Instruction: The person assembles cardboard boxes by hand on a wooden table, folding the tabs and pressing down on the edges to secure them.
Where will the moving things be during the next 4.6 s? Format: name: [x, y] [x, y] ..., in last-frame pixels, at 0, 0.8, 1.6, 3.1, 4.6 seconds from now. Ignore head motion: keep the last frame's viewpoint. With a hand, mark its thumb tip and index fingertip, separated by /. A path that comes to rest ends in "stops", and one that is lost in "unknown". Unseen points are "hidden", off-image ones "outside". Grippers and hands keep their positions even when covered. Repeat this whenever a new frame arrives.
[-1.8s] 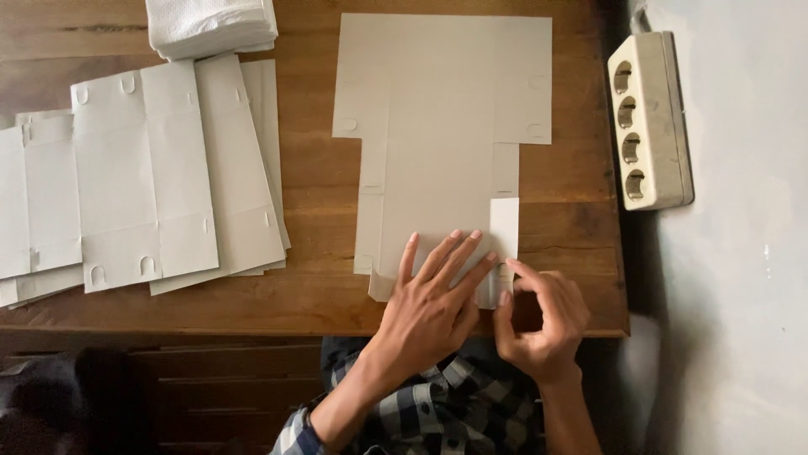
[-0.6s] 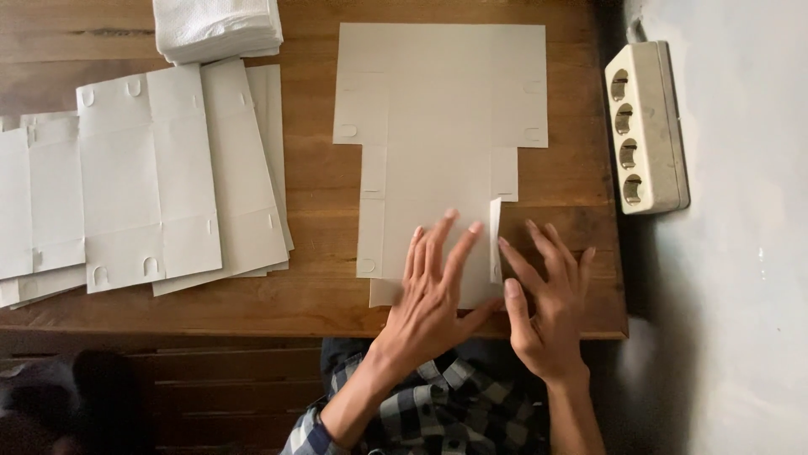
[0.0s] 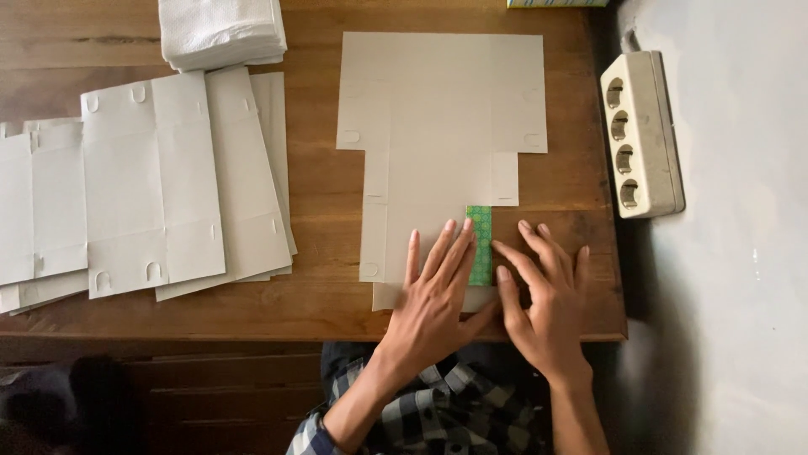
left hand: [498, 297]/[476, 235] [480, 275]/[483, 248] [480, 273]/[483, 247] [472, 278]/[479, 252] [473, 277]/[479, 249]
right hand: [501, 270]/[495, 245] [497, 225]/[526, 234] [495, 271]/[516, 231] [496, 212]/[519, 231] [488, 271]/[506, 224]

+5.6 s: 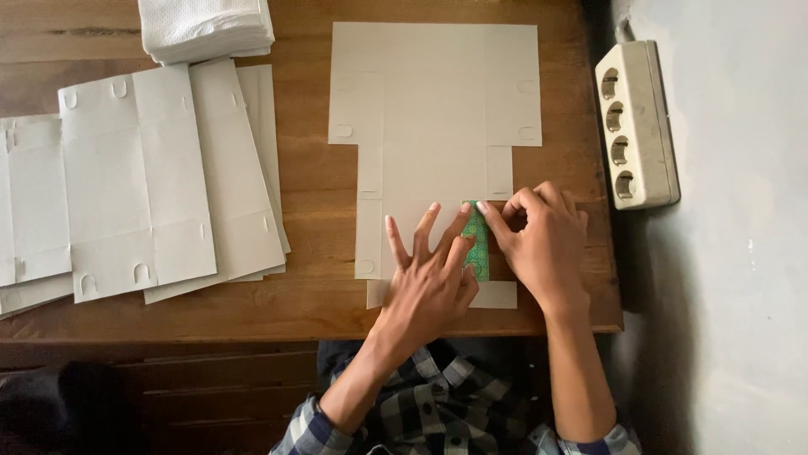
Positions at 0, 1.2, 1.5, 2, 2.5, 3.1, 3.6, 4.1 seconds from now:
cardboard box blank, green patterned with plain gray back: [434, 157] [442, 159] [441, 161] [438, 160] [435, 159] [422, 176] [428, 178] [432, 177]
left hand: [463, 276]/[471, 247] [396, 279]/[344, 238] [399, 277]/[363, 243] [399, 277]/[384, 244] [400, 280]/[397, 250] [415, 325]/[415, 282] [408, 313]/[401, 267] [413, 316]/[406, 251]
right hand: [484, 210]/[509, 224] [490, 275]/[486, 226] [454, 281]/[445, 234] [448, 279]/[439, 231] [444, 288]/[419, 232] [435, 291]/[452, 244] [417, 293]/[437, 231] [426, 289]/[410, 251]

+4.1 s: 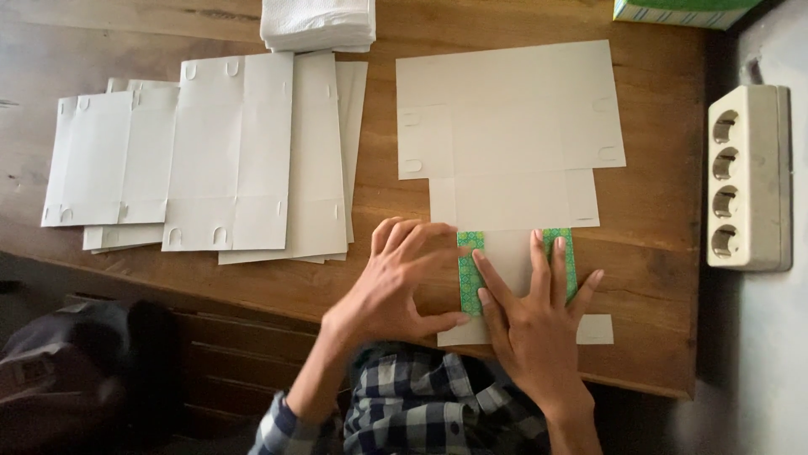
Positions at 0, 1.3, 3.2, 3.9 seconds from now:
left hand: [467, 318]/[472, 253] [466, 256]/[463, 221] [373, 378]/[357, 381] [474, 263]/[459, 245]

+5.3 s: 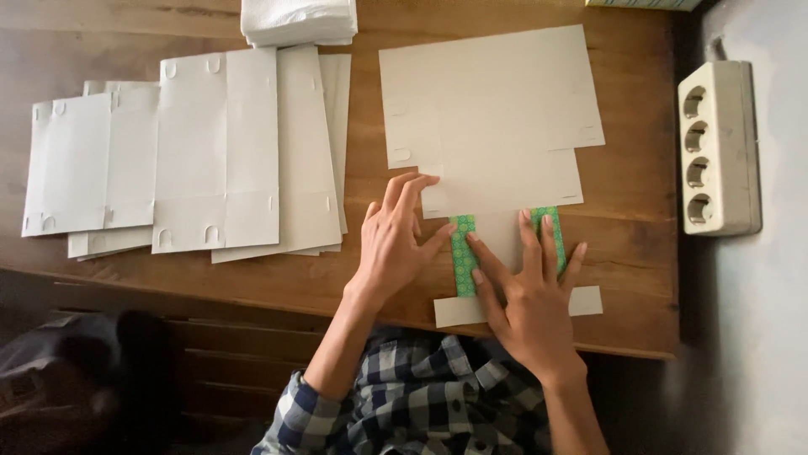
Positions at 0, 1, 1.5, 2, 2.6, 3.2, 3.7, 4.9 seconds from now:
cardboard box blank, green patterned with plain gray back: [496, 168] [495, 163] [495, 163] [494, 162] [495, 163] [494, 162] [507, 175] [542, 203]
left hand: [450, 227]/[436, 186] [469, 274]/[456, 192] [469, 282]/[457, 191] [452, 247]/[450, 191] [447, 225]/[441, 190] [460, 272]/[450, 188] [445, 259]/[459, 201] [372, 229]/[341, 203]
right hand: [476, 277]/[466, 237] [476, 272]/[469, 233] [477, 272]/[469, 233] [475, 272]/[468, 233] [476, 272]/[469, 233] [476, 274]/[470, 235] [579, 271]/[542, 240] [670, 293]/[749, 226]

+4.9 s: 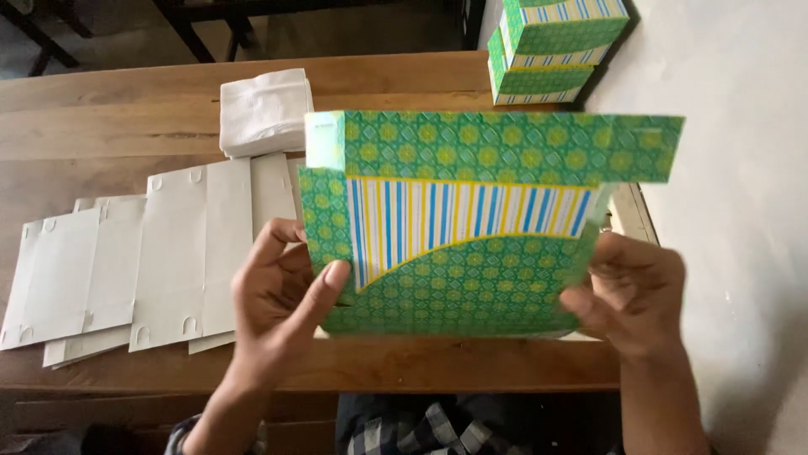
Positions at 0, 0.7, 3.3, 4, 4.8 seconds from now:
cardboard box blank, green patterned with plain gray back: [461, 240] [441, 343] [434, 321] [443, 325] [443, 327]
left hand: [341, 270]/[317, 255] [368, 262]/[351, 231] [455, 287]/[451, 225] [462, 290]/[472, 236] [460, 290]/[467, 255]
right hand: [567, 295]/[594, 238] [486, 261]/[503, 269] unknown

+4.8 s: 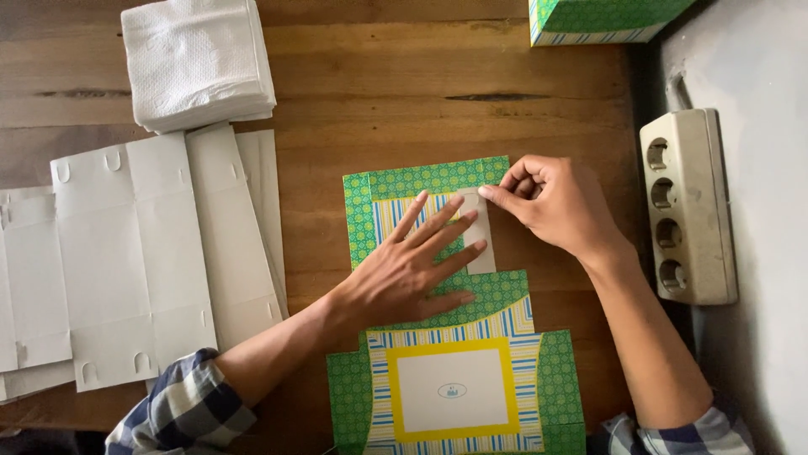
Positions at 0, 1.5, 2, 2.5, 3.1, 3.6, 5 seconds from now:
right hand: [487, 194]/[502, 194] [490, 223]/[487, 150] [492, 247]/[489, 147] [494, 274]/[488, 146] [487, 180]/[494, 153] [487, 188]/[494, 154] [494, 259]/[494, 141]

